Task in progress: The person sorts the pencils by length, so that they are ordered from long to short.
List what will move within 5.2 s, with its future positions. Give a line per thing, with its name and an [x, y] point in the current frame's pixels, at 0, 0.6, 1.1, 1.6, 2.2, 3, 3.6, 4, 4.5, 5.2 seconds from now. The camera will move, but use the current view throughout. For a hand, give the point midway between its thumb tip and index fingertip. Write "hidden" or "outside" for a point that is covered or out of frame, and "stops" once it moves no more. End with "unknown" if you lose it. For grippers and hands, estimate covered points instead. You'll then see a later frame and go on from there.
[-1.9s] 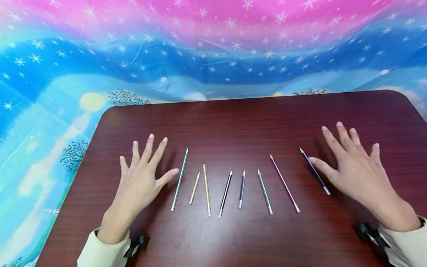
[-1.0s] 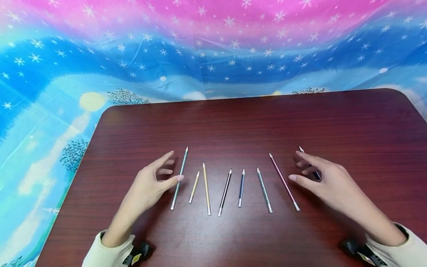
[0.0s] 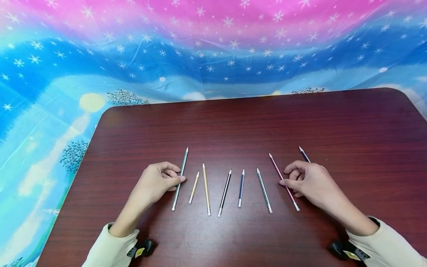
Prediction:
long teal pencil: [179, 179] [182, 180] [182, 180] [181, 179] [180, 178] [178, 149] [183, 126] stops
pink pencil: [284, 182] [284, 182] [286, 181] [287, 182] [285, 178] [266, 154] [228, 130] [213, 126] stops
left hand: [184, 177] [186, 178] [186, 179] [185, 179] [182, 177] [181, 144] [186, 120] stops
right hand: [284, 179] [284, 181] [285, 181] [287, 180] [286, 178] [266, 152] [229, 127] [214, 122] [210, 122] [210, 123]

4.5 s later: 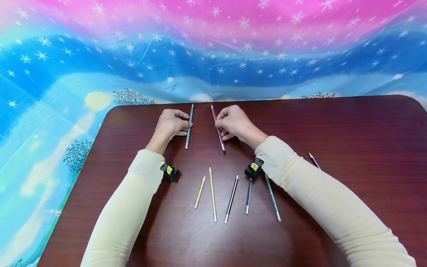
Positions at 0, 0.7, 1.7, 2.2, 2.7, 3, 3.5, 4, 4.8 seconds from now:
pink pencil: [218, 128] [219, 129] [218, 130] [216, 129] [206, 124] [202, 124] [199, 125] stops
right hand: [218, 125] [218, 126] [218, 126] [215, 126] [206, 119] [202, 120] stops

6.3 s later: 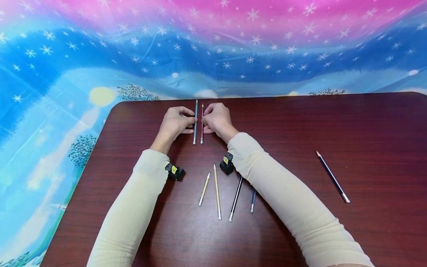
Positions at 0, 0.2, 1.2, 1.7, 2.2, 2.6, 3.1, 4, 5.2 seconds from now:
long dark blue pencil: [333, 177] [333, 177] [333, 177] [333, 177] [333, 177] [333, 177] [333, 177] [333, 177] [347, 179]
left hand: [198, 117] [198, 117] [198, 116] [198, 117] [197, 117] [195, 123] [198, 138] [207, 173] [224, 185]
right hand: [204, 118] [204, 118] [203, 118] [203, 118] [209, 117] [227, 121] [262, 133] [308, 157] [332, 172]

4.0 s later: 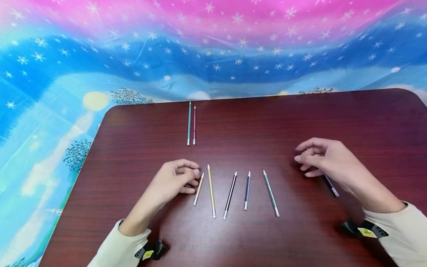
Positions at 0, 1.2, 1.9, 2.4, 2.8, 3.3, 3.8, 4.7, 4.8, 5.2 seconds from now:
long yellow pencil: [211, 191] [215, 190] [219, 191] [218, 188] [218, 188] [218, 186] [218, 184] [213, 165] [211, 160] [205, 145]
long dark blue pencil: [330, 184] [322, 172] [321, 172] [321, 172] [322, 172] [323, 172] [318, 169] [292, 156] [288, 154] [274, 144]
left hand: [200, 172] [217, 183] [224, 184] [224, 185] [222, 187] [220, 189] [220, 186] [216, 167] [214, 163] [209, 145]
right hand: [297, 154] [321, 168] [318, 170] [319, 171] [320, 172] [322, 172] [318, 169] [293, 158] [288, 155] [275, 145]

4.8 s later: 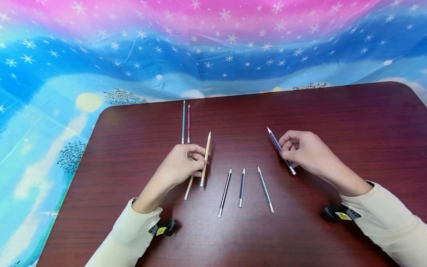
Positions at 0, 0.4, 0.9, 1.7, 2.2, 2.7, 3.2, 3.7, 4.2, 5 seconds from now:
long yellow pencil: [206, 159] [199, 144] [198, 130] [200, 126] [197, 125] stops
long dark blue pencil: [281, 151] [266, 141] [257, 137] [256, 137] [252, 136] [245, 134] [236, 133] [228, 131] [218, 128] [205, 125]
left hand: [208, 161] [202, 143] [200, 129] [203, 125] [201, 124] [200, 124] stops
right hand: [282, 152] [268, 142] [259, 138] [257, 138] [253, 137] [248, 135] [238, 133] [230, 130] [219, 127] [206, 124]

